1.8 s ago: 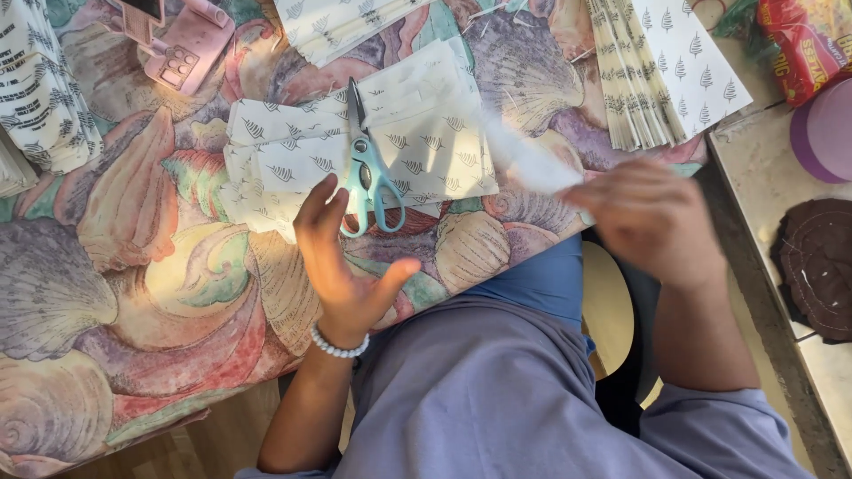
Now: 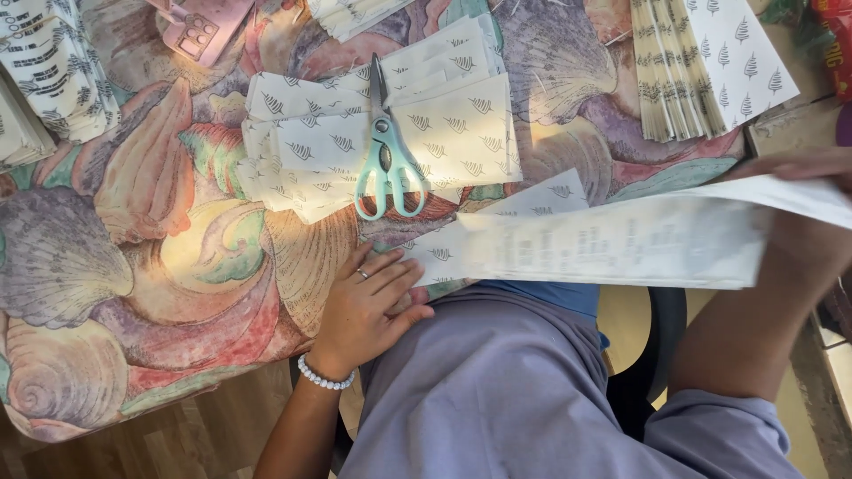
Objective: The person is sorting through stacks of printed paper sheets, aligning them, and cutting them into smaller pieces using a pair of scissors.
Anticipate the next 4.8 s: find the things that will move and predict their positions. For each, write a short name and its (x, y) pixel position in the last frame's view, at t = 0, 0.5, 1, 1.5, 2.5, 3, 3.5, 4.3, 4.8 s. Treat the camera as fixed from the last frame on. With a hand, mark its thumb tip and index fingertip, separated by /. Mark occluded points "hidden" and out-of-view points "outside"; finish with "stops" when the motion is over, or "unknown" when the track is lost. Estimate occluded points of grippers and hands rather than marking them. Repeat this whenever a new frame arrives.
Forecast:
bunch of fern-printed paper sheets: (586, 242) (539, 228) (588, 222) (535, 235) (551, 131) (431, 123) (392, 126) stops
bunch of fern-printed paper sheets: (736, 56) (736, 56) (736, 56) (736, 56) (736, 56) (736, 56) (736, 56) (603, 62) (532, 246)
left hand: (426, 296)/(419, 269) (418, 261)/(417, 257) (440, 278)/(435, 249) (438, 250)/(450, 238) (446, 208)/(366, 126) (437, 189)/(350, 124) (438, 212)/(390, 154) (471, 232)/(414, 169) (444, 263)/(456, 232)
right hand: (786, 183)/(793, 173) (643, 186)/(636, 172) (789, 200)/(713, 176) (595, 214)/(571, 218) (632, 125)/(642, 108) (518, 113)/(521, 106) (496, 111)/(514, 90) (685, 141)/(657, 157) (579, 200)/(570, 200)

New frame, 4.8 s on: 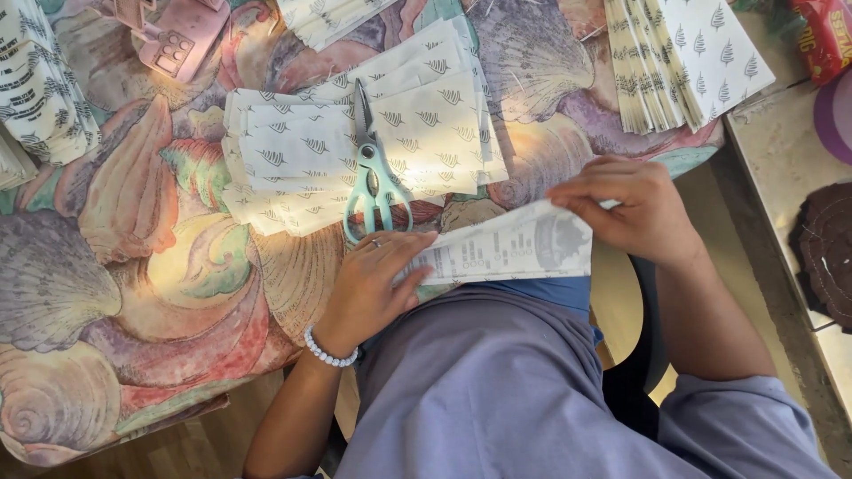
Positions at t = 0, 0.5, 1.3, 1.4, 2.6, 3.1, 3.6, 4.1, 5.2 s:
light blue scissors: (370, 162) (370, 162) (370, 162) (370, 162) (370, 162) (370, 162) (370, 162) (370, 162) (371, 225)
bunch of fern-printed paper sheets: (506, 247) (507, 218) (509, 245) (521, 243) (505, 249) (498, 238) (506, 253) (460, 243) (322, 138)
left hand: (429, 269)/(438, 236) (405, 248)/(388, 223) (384, 264)/(374, 250) (375, 266)/(371, 260) (404, 307)/(416, 256) (397, 286)/(403, 275) (369, 300)/(380, 289) (413, 286)/(386, 251) (208, 197)/(201, 179)
right hand: (558, 198)/(549, 200) (578, 177)/(588, 160) (640, 188)/(626, 176) (683, 177)/(674, 167) (608, 187)/(593, 178) (618, 197)/(602, 181) (788, 259)/(738, 194) (539, 190)/(520, 204) (405, 168)/(398, 172)

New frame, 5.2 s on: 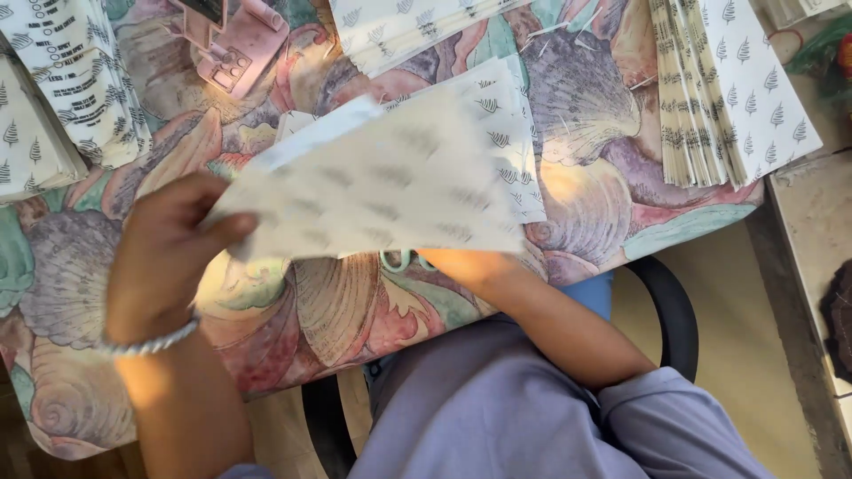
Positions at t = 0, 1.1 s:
light blue scissors: (406, 253) (611, 162)
bunch of fern-printed paper sheets: (379, 180) (424, 158)
left hand: (257, 222)/(251, 202) (327, 169)/(339, 138)
right hand: (445, 199)/(437, 202) (600, 170)/(626, 114)

